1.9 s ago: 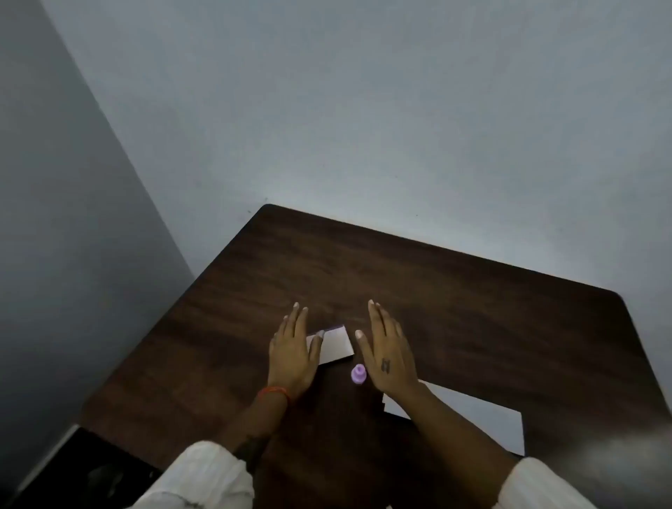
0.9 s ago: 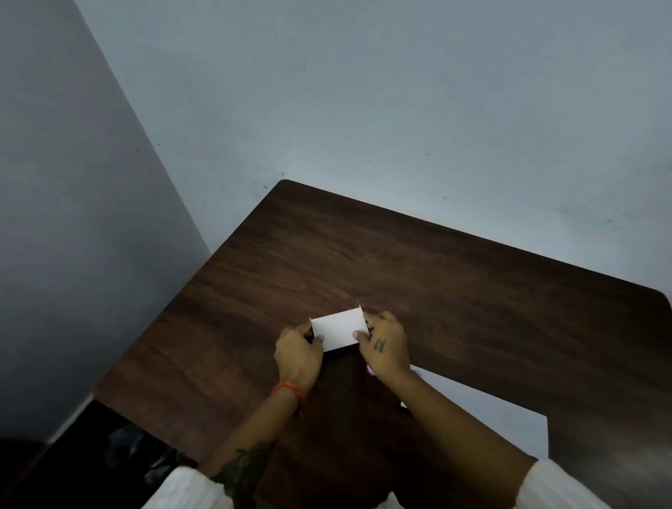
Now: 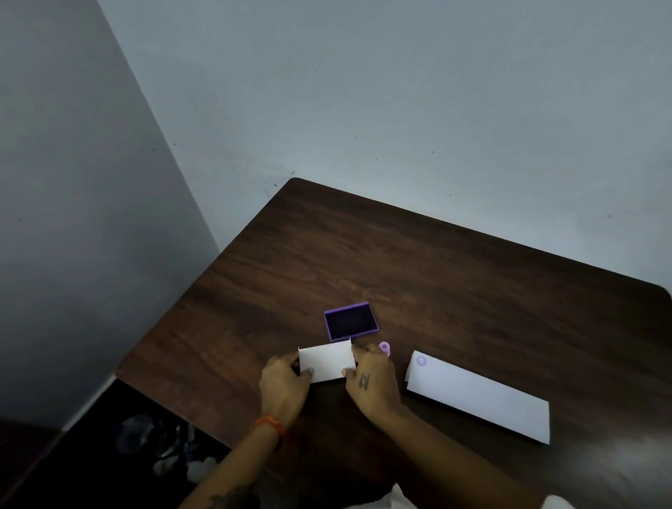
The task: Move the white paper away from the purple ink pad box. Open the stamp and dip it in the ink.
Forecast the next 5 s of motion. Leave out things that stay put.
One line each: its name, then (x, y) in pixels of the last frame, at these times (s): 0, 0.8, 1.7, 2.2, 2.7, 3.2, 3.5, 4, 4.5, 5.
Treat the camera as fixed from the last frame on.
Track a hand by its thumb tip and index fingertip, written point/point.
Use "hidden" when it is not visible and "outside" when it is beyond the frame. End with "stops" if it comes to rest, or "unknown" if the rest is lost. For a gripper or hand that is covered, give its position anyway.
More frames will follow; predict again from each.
small lilac stamp: (384, 347) (385, 349) (389, 340) (394, 340) (406, 331) (416, 325) (413, 324) (360, 314) (336, 326) (338, 320)
left hand: (311, 366)/(304, 348) (365, 357)/(359, 316) (385, 351)/(382, 332) (386, 351)/(388, 334) (390, 355)/(386, 337) (386, 365)/(391, 350) (379, 362)/(381, 345) (338, 336)/(320, 297) stops
right hand: (343, 368)/(347, 345) (372, 344)/(379, 317) (387, 338)/(386, 331) (393, 333)/(391, 328) (408, 335)/(401, 325) (420, 336)/(413, 319) (418, 333)/(414, 317) (357, 321)/(356, 311) (341, 325)/(332, 312) (346, 314)/(342, 320)

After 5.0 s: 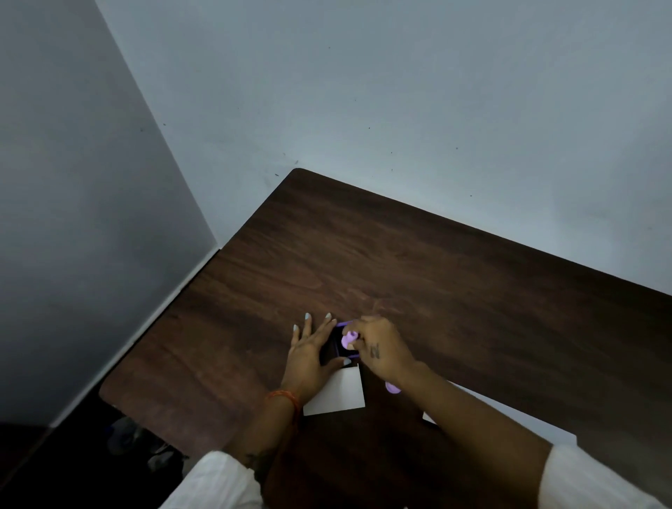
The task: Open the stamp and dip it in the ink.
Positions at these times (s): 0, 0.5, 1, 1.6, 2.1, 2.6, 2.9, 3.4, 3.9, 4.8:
small lilac stamp: (350, 339) (347, 337) (355, 338) (357, 332) (359, 341) (369, 331) (365, 336) (371, 323) (367, 325) (369, 336)
right hand: (357, 330)/(352, 335) (355, 335)/(343, 322) (360, 339)/(353, 326) (361, 330)/(355, 332) (364, 340)/(355, 332) (371, 326)/(365, 325) (368, 338)/(361, 319) (376, 318)/(373, 321) (374, 320)/(367, 313) (371, 333)/(364, 321)

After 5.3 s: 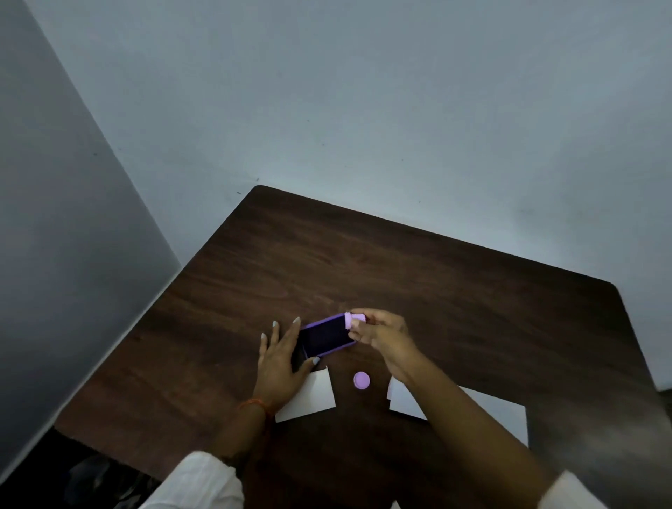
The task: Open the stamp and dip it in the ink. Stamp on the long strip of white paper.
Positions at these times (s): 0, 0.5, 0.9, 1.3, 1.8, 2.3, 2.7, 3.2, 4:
small lilac stamp: (355, 320) (428, 352) (465, 372) (441, 374) (418, 376) (413, 379) (413, 377) (412, 379) (442, 364)
left hand: (315, 352)/(296, 315) (341, 357)/(327, 319) (404, 393)/(404, 354) (407, 399)/(400, 358) (406, 401)/(399, 357) (407, 402)/(400, 358) (407, 403)/(401, 357) (405, 403)/(400, 358) (405, 398)/(397, 347)
right hand: (351, 325)/(349, 314) (430, 359)/(418, 348) (467, 376)/(456, 369) (433, 370)/(437, 365) (418, 387)/(419, 363) (408, 393)/(415, 364) (409, 391)/(413, 363) (406, 393)/(412, 365) (436, 365)/(438, 358)

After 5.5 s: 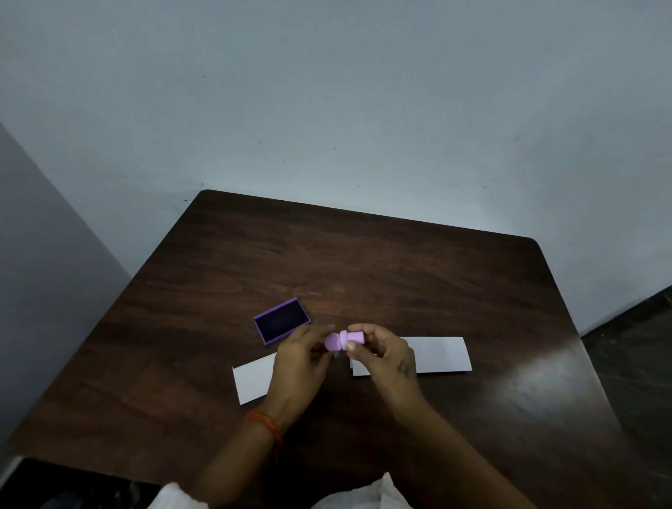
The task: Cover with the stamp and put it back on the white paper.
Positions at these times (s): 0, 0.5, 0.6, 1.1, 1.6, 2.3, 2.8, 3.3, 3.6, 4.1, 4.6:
small lilac stamp: (353, 339) (347, 333) (348, 332) (350, 329) (351, 330) (346, 328) (344, 327) (327, 336) (322, 346) stops
round lilac stamp cap: (333, 342) (331, 335) (332, 334) (336, 329) (339, 329) (333, 327) (331, 326) (322, 341) (320, 350) stops
left hand: (334, 348)/(338, 325) (332, 347)/(334, 313) (334, 345)/(334, 313) (337, 342)/(335, 316) (339, 338)/(338, 316) (334, 337)/(334, 315) (334, 337)/(331, 316) (306, 347)/(293, 317) (293, 351)/(280, 328) (239, 359)/(227, 340) (249, 384)/(233, 373)
right hand: (347, 343)/(348, 328) (341, 337)/(339, 323) (342, 338)/(338, 321) (343, 335)/(339, 320) (349, 327)/(343, 321) (344, 333)/(342, 320) (335, 329)/(334, 324) (323, 333)/(320, 345) (318, 348)/(318, 342) (271, 359)/(284, 325) (276, 377)/(277, 341)

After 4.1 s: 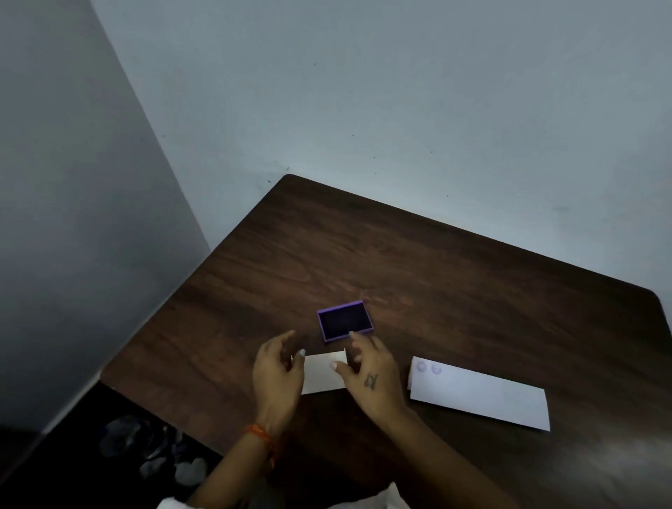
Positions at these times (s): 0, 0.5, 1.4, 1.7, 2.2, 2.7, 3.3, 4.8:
small white paper cover: (322, 373) (311, 375) (345, 322) stops
left hand: (301, 351)/(292, 330) (305, 378)/(290, 362) (336, 340)/(323, 318) (335, 339)/(321, 320) (333, 337)/(320, 318) (328, 336)/(318, 316) (329, 334)/(317, 314) (326, 299)/(312, 298)
right hand: (331, 359)/(348, 327) (331, 378)/(337, 341) (359, 331)/(371, 303) (359, 329)/(371, 302) (364, 326)/(370, 305) (366, 323)/(367, 312) (372, 323)/(370, 313) (378, 296)/(377, 297)

